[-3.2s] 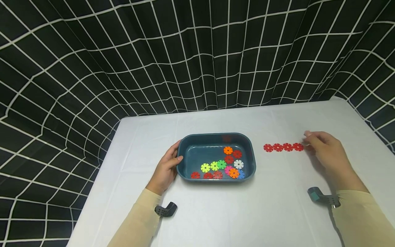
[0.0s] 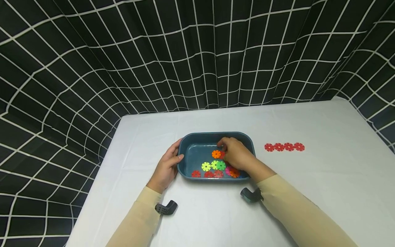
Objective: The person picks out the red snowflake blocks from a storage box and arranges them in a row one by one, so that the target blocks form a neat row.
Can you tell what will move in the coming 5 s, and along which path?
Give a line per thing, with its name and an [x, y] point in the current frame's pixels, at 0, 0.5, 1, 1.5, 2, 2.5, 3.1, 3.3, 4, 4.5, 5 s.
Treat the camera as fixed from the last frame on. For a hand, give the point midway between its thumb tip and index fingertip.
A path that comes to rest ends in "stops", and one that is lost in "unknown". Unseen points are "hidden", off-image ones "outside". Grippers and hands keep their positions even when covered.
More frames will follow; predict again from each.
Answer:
red snowflake block: [222, 155] [221, 156] [217, 156] [217, 148] [219, 141] [228, 139] [249, 143] [261, 143] [300, 142] [313, 144] [310, 146]
orange snowflake block: [217, 154] [214, 156] [209, 156] stops
right hand: [224, 152] [222, 154] [220, 156] [219, 148] [223, 140] [232, 138] [254, 141] [265, 141] [305, 138] [319, 140] [317, 142]

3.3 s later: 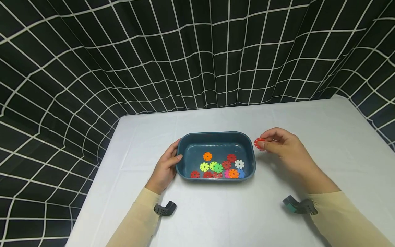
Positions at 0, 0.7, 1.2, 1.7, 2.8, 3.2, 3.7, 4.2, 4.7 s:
red snowflake block: [259, 143] [299, 141] [312, 144] stops
right hand: [264, 141] [305, 138] [318, 139] [317, 141] [333, 127] [344, 120] [323, 116] [276, 124] [231, 134]

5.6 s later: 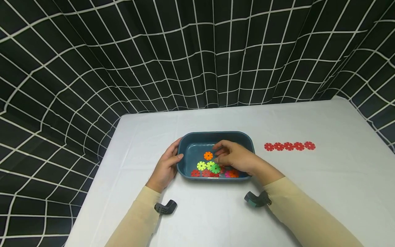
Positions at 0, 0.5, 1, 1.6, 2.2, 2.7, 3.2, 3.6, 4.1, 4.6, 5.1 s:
red snowflake block: [229, 158] [224, 157] [218, 160] [217, 162] [214, 162] [213, 155] [218, 148] [234, 148] [257, 148] [274, 149] [271, 156]
right hand: [217, 154] [225, 152] [221, 157] [219, 159] [216, 160] [215, 154] [221, 148] [236, 147] [260, 146] [278, 148] [274, 153]

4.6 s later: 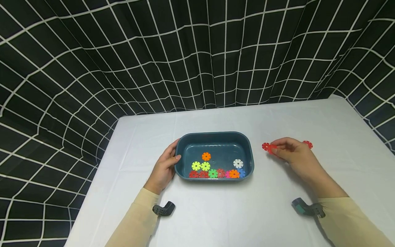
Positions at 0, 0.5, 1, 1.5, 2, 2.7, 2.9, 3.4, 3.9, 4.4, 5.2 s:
red snowflake block: [272, 149] [268, 156] [269, 157] [270, 158] [273, 159] [320, 142] [320, 144] stops
right hand: [275, 148] [271, 153] [272, 154] [272, 157] [277, 160] [328, 138] [329, 140] [325, 141] [340, 128] [331, 114] [246, 131]

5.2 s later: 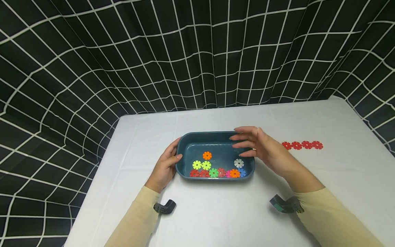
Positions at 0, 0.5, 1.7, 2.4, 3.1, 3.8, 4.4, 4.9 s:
red snowflake block: [222, 172] [222, 172] [221, 174] [222, 171] [225, 160] [238, 144] [266, 140] [294, 130]
right hand: [247, 131] [221, 143] [216, 168] [219, 168] [222, 156] [241, 142] [269, 138] [299, 126]

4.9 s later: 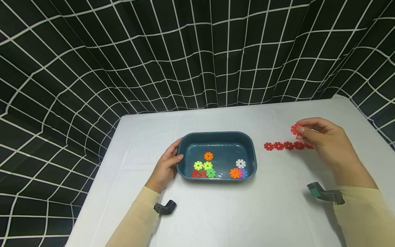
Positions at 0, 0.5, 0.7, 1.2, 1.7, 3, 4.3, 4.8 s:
red snowflake block: [296, 130] [323, 132] [331, 135] [332, 142] stops
right hand: [301, 126] [328, 130] [336, 132] [343, 139] [338, 141] [334, 113] [217, 146] [202, 156]

